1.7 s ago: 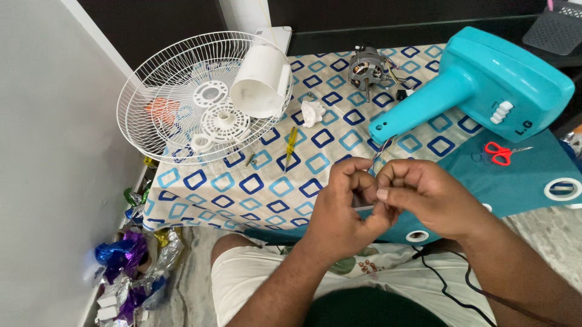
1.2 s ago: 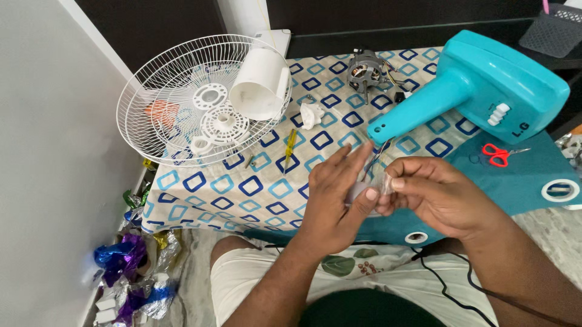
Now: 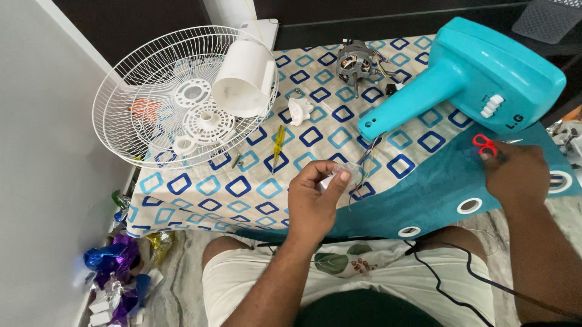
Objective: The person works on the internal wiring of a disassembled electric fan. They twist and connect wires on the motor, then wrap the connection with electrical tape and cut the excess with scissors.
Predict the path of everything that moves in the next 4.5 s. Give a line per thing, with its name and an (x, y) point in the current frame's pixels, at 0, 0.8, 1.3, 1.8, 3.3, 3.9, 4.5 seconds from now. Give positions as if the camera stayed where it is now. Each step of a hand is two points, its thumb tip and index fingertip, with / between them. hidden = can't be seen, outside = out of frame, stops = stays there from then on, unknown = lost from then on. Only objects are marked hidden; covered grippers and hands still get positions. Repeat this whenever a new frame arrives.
roll of clear adhesive tape: (337, 185) (360, 210) (367, 224) hidden (334, 219) (334, 225) (337, 232)
small red-handled scissors: (488, 146) (479, 132) (382, 194) (377, 200) (379, 220) stops
left hand: (347, 174)/(342, 171) (355, 177)/(363, 172) (367, 189)/(376, 180) (381, 213)/(384, 193) (352, 199)/(348, 195) (350, 200)/(348, 200) (356, 209)/(352, 210)
right hand: (487, 158)/(497, 152) (487, 144)/(485, 150) (395, 198)/(389, 202) (383, 193)/(377, 202) (384, 239)/(369, 217) (385, 234)/(368, 218) (380, 232)/(375, 223)

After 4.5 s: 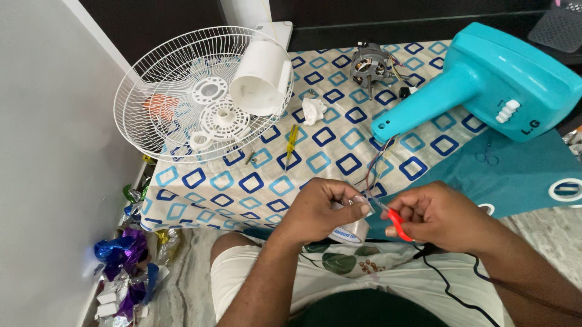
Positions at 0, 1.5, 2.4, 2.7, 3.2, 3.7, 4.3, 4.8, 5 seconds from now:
roll of clear adhesive tape: (347, 231) (366, 246) (363, 224) (362, 215) (363, 216) (363, 216) (362, 217) (347, 227) (348, 232)
small red-handled scissors: (394, 218) (401, 202) (416, 186) (395, 216) (390, 216) (390, 215) (390, 215) (405, 217) (410, 228)
left hand: (367, 209)/(363, 209) (381, 203)/(376, 204) (372, 188)/(366, 186) (370, 181)/(359, 187) (371, 183)/(359, 189) (372, 183)/(359, 187) (371, 182)/(360, 186) (373, 205)/(356, 190) (374, 224)/(358, 194)
right hand: (390, 233)/(385, 224) (402, 225)/(395, 187) (407, 205)/(409, 183) (388, 235)/(386, 212) (381, 236)/(384, 218) (382, 234)/(382, 217) (381, 230)/(383, 219) (397, 240)/(396, 220) (404, 256)/(405, 229)

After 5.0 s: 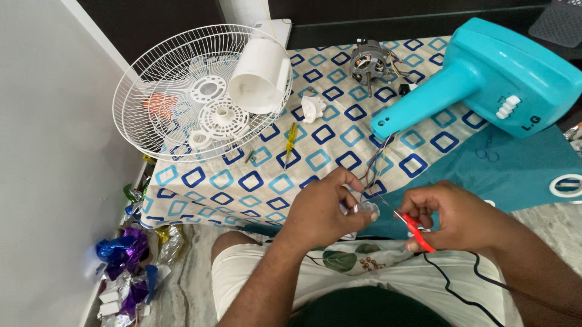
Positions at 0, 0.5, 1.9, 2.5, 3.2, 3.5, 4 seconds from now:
roll of clear adhesive tape: (347, 229) (353, 224) (352, 225) (353, 209) (384, 211) (388, 221) (392, 229)
small red-handled scissors: (409, 224) (408, 235) (404, 239) (438, 166) (446, 171) (450, 168) (454, 159)
left hand: (373, 221)/(357, 192) (377, 232)/(365, 200) (372, 238)/(366, 199) (379, 213)/(366, 192) (357, 201)/(364, 186) (358, 199)/(367, 187) (364, 206)/(373, 193)
right hand: (404, 253)/(404, 226) (408, 262)/(407, 233) (402, 264)/(400, 235) (434, 177)/(451, 157) (457, 174)/(459, 171) (451, 175)/(454, 166) (451, 168)/(462, 157)

